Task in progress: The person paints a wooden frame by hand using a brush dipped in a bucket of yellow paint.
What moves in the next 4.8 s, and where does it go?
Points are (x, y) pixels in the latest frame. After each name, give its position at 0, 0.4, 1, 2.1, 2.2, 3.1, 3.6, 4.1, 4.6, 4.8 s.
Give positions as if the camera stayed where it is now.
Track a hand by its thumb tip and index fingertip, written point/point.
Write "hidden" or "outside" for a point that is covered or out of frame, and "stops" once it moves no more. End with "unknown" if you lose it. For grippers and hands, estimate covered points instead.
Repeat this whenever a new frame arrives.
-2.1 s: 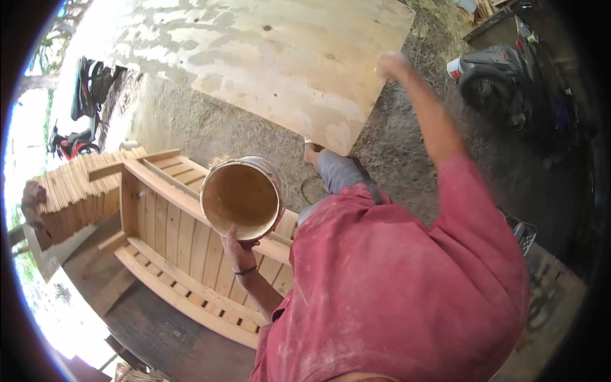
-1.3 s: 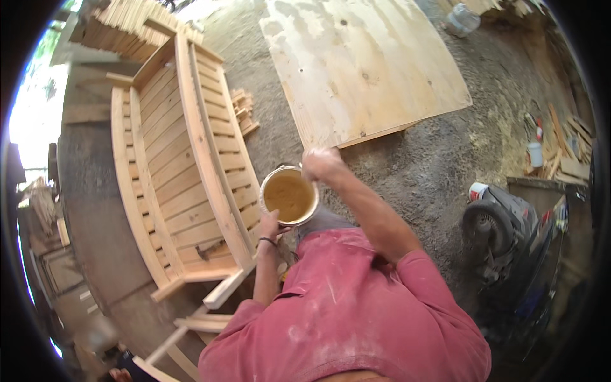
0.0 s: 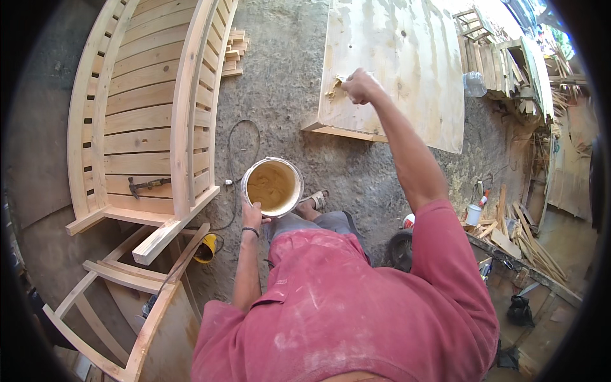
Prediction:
white bucket of yellow paste: (272, 186) (260, 186) (286, 183) (328, 159) (328, 158) stops
putty knife: (341, 82) (340, 82) (342, 107) (353, 162) (350, 161) (346, 180) (344, 160) (342, 160) (336, 159) (336, 158)
left hand: (258, 204)/(246, 190) (245, 205)/(236, 194) (270, 196)/(259, 179) (318, 160)/(318, 150) (319, 159)/(319, 149) (322, 145)/(319, 144) stops
right hand: (347, 101)/(350, 100) (349, 93)/(355, 96) (354, 113)/(360, 117) (359, 165)/(353, 165) (355, 164)/(350, 165) (349, 188)/(344, 178) (347, 161)/(347, 162) (345, 165)/(346, 161) (339, 163)/(340, 160) (336, 164)/(337, 163)

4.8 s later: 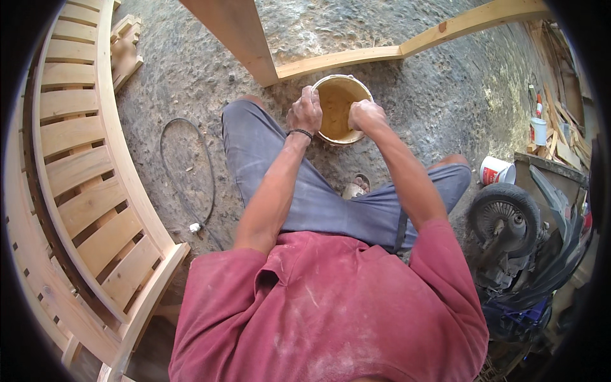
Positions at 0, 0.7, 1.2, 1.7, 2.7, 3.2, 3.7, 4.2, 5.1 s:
white bucket of yellow paste: (340, 109) (340, 110) (340, 109) (326, 134) (319, 146) stops
putty knife: (353, 109) (352, 106) (351, 105) (355, 109) (291, 71) (290, 75) (313, 64) (289, 71) (289, 64)
left hand: (315, 91)/(312, 91) (316, 92)/(313, 93) (317, 92)/(312, 94) (300, 118)/(295, 117) (256, 56)/(249, 45) (254, 57)/(245, 42) (251, 56)/(249, 47) (249, 56)/(248, 50) (246, 58)/(243, 48)
right hand: (358, 120)/(360, 118) (349, 103)/(349, 104) (356, 103)/(357, 105) (370, 103)/(361, 105) (296, 86)/(298, 83) (297, 81)/(299, 81) (323, 60)/(311, 64) (302, 68)/(291, 73) (298, 64)/(293, 67)

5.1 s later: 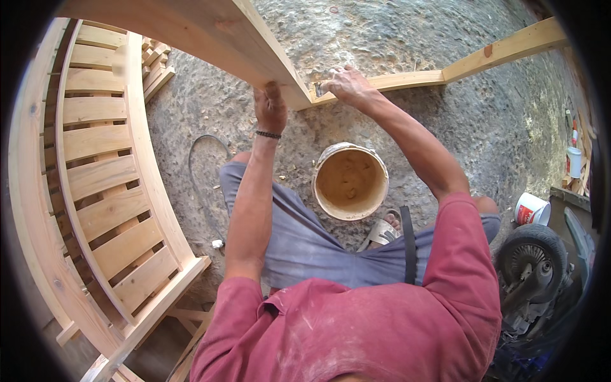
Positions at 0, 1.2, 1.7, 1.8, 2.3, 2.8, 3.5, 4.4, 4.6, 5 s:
putty knife: (323, 88) (370, 94) (400, 82) (402, 88) (409, 89) (413, 85) (364, 98) (358, 92) (396, 89) (448, 81)
left hand: (271, 84)/(270, 70) (272, 84)/(279, 78) (271, 83)/(261, 74) (270, 85)/(258, 75) (266, 83)/(262, 77) (268, 83)/(266, 77) (273, 80)/(277, 73) stops
right hand: (332, 88)/(328, 91) (372, 104)/(376, 98) (400, 97)/(402, 95) (404, 98)/(405, 94) (412, 98)/(414, 97) (411, 87)/(414, 89) (372, 97)/(381, 98) (373, 105)/(366, 96) (411, 98)/(402, 91) (457, 98)/(451, 81)

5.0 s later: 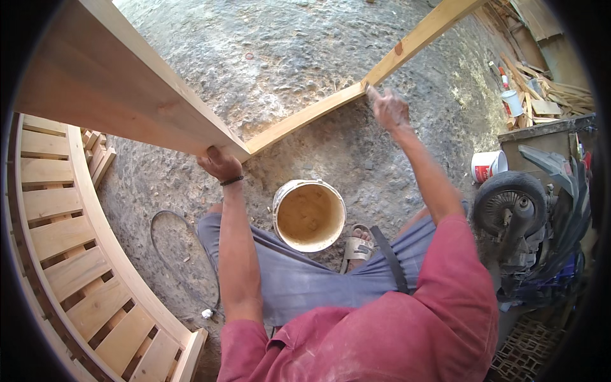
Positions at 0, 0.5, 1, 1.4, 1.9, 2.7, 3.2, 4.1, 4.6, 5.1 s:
putty knife: (368, 90) (378, 96) (372, 84) (380, 77) (365, 101) (359, 95) (359, 93) (361, 97) (361, 92) (357, 100)
left hand: (205, 144)/(211, 135) (207, 144)/(212, 135) (204, 144)/(215, 134) (206, 144)/(211, 134) (197, 147)/(206, 136) (187, 153)/(190, 144) (188, 153)/(188, 148) (193, 148)/(187, 147) (187, 154)/(189, 143) (198, 147)/(191, 146)
right hand: (381, 102)/(372, 88) (380, 106)/(378, 86) (374, 101)/(378, 81) (377, 100)/(380, 81) (370, 111)/(366, 93) (365, 105)/(362, 95) (365, 100)/(361, 92) (366, 100)/(363, 91) (365, 106)/(363, 98) (362, 101)/(364, 101)

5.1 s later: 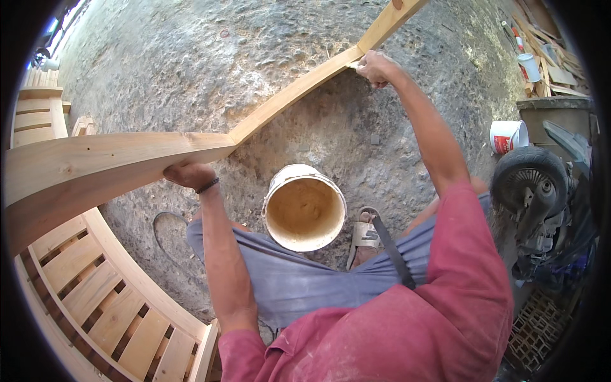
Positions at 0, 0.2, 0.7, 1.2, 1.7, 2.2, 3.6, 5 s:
putty knife: (355, 66) (357, 61) (407, 6) (401, 9) (407, 10) (411, 18) (404, 1) hidden
left hand: (171, 154)/(167, 152) (171, 154)/(172, 150) (176, 150)/(179, 139) (175, 151)/(190, 138) (177, 152)/(190, 134) (177, 149)/(188, 133) (180, 145)/(186, 131) (270, 92)/(270, 87)
right hand: (361, 67)/(364, 66) (364, 66)/(362, 58) (421, 29)/(407, 8) (415, 29)/(406, 3) (423, 22)/(408, 3) (424, 43)/(412, 15) (397, 20)/(408, 1) (255, 165)/(257, 168)

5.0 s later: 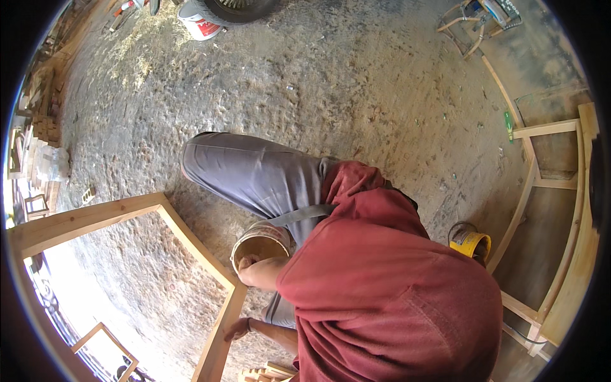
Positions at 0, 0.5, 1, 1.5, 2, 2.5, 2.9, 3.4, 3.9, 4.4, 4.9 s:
putty knife: hidden hidden hidden hidden (182, 223) (85, 221) (83, 224) (79, 221) (90, 218) (76, 216) (91, 213)
left hand: (193, 272)/(193, 269) (211, 301)/(203, 298) (216, 321)/(218, 318) (213, 311)/(214, 312) (237, 361)/(227, 357) (206, 363)/(212, 360) stops
right hand: (246, 272)/(249, 270) (270, 262)/(272, 258) (244, 251)/(250, 247) (232, 246)/(241, 246) (185, 214)/(187, 219) (91, 209)/(87, 219) (91, 212)/(83, 214) (88, 215)/(85, 212) (96, 219)/(94, 213) (94, 216)/(85, 213) (105, 214)/(98, 208)

